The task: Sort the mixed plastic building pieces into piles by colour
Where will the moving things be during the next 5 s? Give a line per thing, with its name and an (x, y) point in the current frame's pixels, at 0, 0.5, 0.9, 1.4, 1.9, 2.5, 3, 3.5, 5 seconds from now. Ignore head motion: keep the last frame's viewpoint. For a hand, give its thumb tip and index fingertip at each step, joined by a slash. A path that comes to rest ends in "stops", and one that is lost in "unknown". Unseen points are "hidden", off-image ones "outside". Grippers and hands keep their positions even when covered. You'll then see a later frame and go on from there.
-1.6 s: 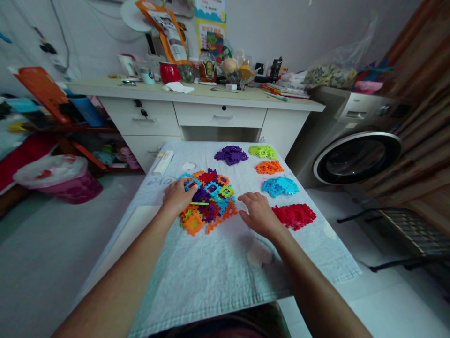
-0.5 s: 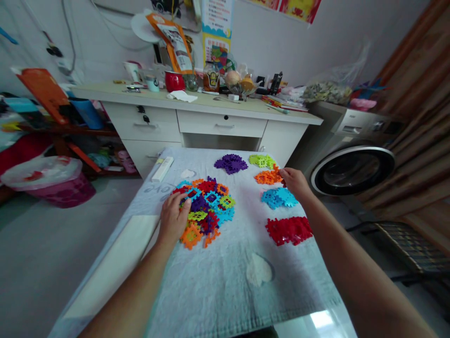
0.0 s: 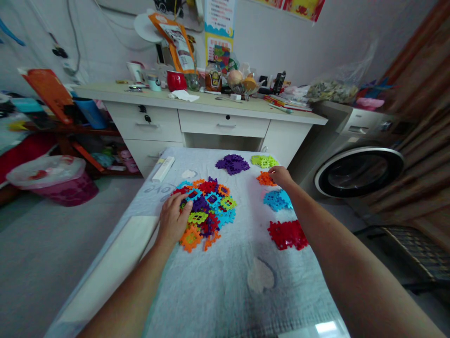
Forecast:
lime green plastic building piece: (228, 203) (228, 203) (227, 203) (229, 206) (245, 200) (268, 179) (269, 161) (267, 161) (263, 160)
right hand: (272, 177)/(268, 175) (264, 180)/(260, 177) (225, 208)/(225, 198) (233, 204)/(229, 203) (252, 199)/(249, 198) (273, 181)/(272, 178) (271, 162)/(276, 158) (269, 157)/(274, 156) (261, 165)/(261, 163)

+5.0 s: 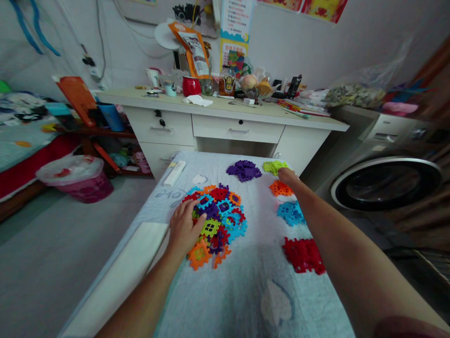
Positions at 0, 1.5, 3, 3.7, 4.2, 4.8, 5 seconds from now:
orange square frame building piece: (235, 199) (281, 185) hidden hidden hidden hidden hidden
purple plastic building piece: hidden (234, 199) (235, 199) (239, 198) (244, 195) (249, 175) (248, 172)
right hand: (275, 173)/(275, 171) (281, 190)/(281, 183) (238, 206)/(237, 193) (239, 204)/(240, 195) (249, 197)/(251, 193) (251, 175)/(256, 175) (249, 170)/(255, 170)

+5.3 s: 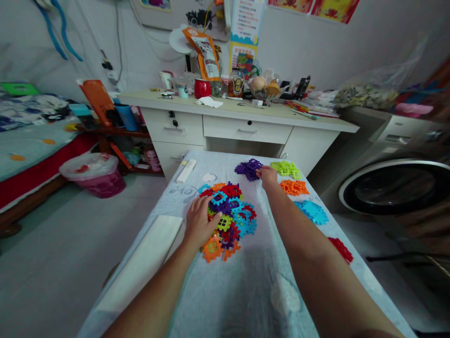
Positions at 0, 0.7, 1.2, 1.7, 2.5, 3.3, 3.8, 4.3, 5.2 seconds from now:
red plastic building piece: (232, 191) (234, 191) (240, 189) (294, 213) (327, 249) hidden hidden hidden hidden
red plastic building piece: (247, 213) (247, 213) (247, 213) (247, 213) (247, 213) (249, 218) (258, 221) (270, 222) (258, 234)
light blue plastic building piece: hidden hidden hidden hidden hidden (248, 223) (248, 223) (260, 235) (258, 233)
left hand: (218, 212)/(214, 198) (218, 212)/(214, 198) (218, 212)/(214, 198) (219, 212)/(215, 200) (220, 213)/(215, 199) (222, 214)/(217, 201) (222, 215)/(218, 202) (222, 216)/(217, 201) (243, 240)/(248, 225)
right hand: (259, 169)/(262, 167) (239, 196)/(237, 188) (248, 189)/(243, 188) (302, 212)/(298, 211) (334, 239)/(327, 232) (259, 224)/(250, 213) (263, 226)/(256, 222) (278, 224)/(271, 222) (266, 230)/(260, 230)

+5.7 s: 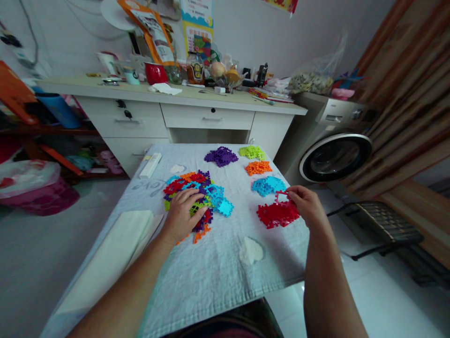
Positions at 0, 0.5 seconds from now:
red plastic building piece: (283, 197) (291, 209)
right hand: (288, 193)/(286, 194) (301, 204)/(298, 204)

